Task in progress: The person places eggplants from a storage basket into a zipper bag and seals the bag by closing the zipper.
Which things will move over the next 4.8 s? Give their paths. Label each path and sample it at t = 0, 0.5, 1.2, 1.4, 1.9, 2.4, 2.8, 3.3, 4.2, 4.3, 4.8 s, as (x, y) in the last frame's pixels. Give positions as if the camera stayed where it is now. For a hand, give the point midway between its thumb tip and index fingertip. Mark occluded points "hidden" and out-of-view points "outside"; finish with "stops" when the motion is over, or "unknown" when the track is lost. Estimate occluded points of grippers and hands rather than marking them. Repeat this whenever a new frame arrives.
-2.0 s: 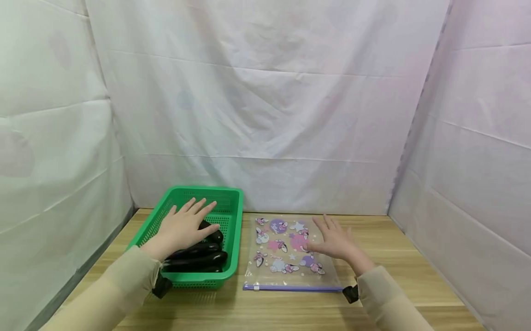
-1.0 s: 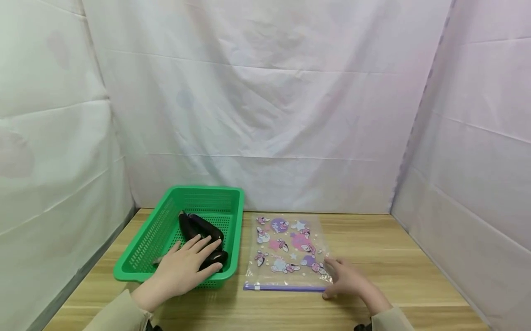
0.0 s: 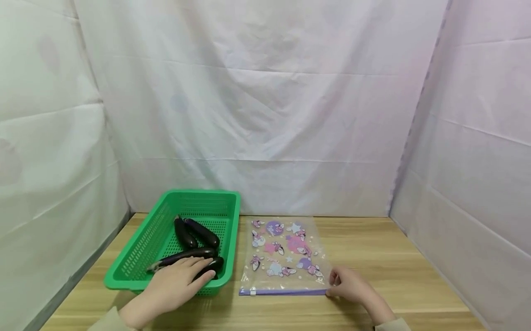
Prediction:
left hand: (214, 270) (207, 264) (200, 238) (200, 231) (200, 225) (201, 221) (204, 225) (203, 234) (212, 229) (213, 230) (216, 236)

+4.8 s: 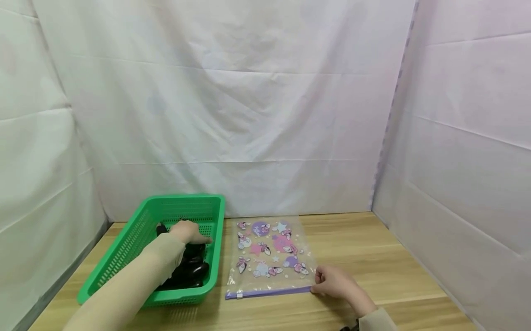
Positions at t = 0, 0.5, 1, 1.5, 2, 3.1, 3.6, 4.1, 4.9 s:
small dark purple eggplant: (193, 234) (192, 233) (191, 233) hidden hidden hidden hidden hidden (177, 234)
left hand: (201, 240) (202, 244) (201, 248) (194, 244) (189, 239) (177, 236) (174, 238) (174, 237) (176, 233)

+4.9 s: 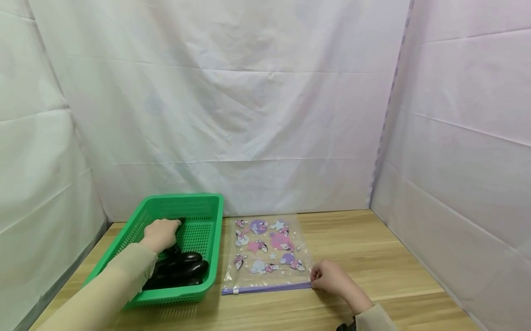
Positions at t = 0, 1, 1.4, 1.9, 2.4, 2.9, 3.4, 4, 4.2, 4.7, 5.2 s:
small dark purple eggplant: (172, 230) (172, 225) (171, 224) (172, 223) (172, 221) (175, 220) (178, 216) (187, 215) (190, 216) (196, 218) (204, 214)
left hand: (173, 230) (171, 228) (171, 228) (171, 228) (172, 225) (174, 223) (176, 219) (187, 222) (189, 224) (195, 226) (202, 223)

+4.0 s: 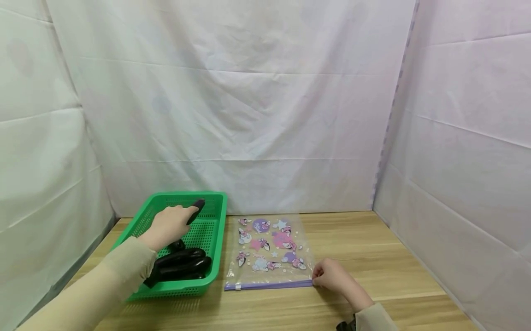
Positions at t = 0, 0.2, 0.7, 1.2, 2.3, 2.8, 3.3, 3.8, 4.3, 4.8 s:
small dark purple eggplant: (192, 212) (194, 213) (200, 215) (207, 212) (217, 217) (221, 220) (225, 221) (235, 225) (248, 234) (260, 248)
left hand: (191, 219) (193, 221) (199, 223) (206, 220) (216, 226) (221, 229) (226, 229) (235, 235) (248, 245) (259, 260)

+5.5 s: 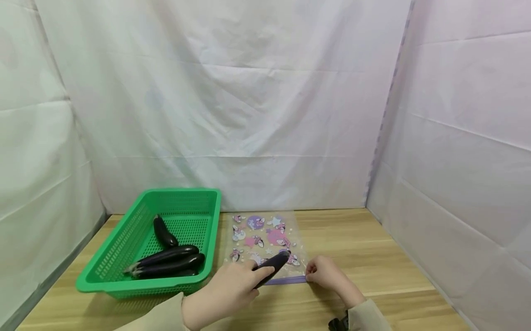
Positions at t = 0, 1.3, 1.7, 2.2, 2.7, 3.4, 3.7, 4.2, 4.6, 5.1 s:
small dark purple eggplant: (268, 268) (277, 285) (280, 286) (277, 286) (279, 283) (284, 277) (286, 275) (288, 271) (288, 271) (285, 275)
left hand: (266, 284) (277, 299) (278, 303) (276, 301) (277, 297) (283, 290) (286, 290) (289, 289) (288, 290) (286, 296)

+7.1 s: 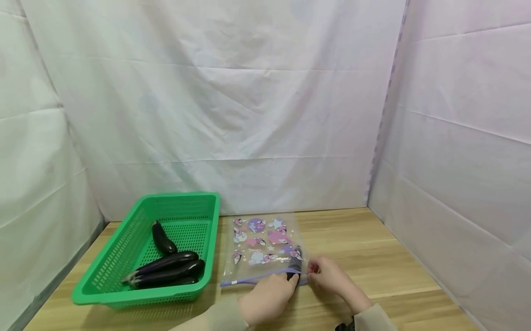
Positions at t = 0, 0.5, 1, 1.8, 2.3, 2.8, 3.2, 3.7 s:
small dark purple eggplant: (294, 267) (295, 262) (295, 255) (298, 249) stops

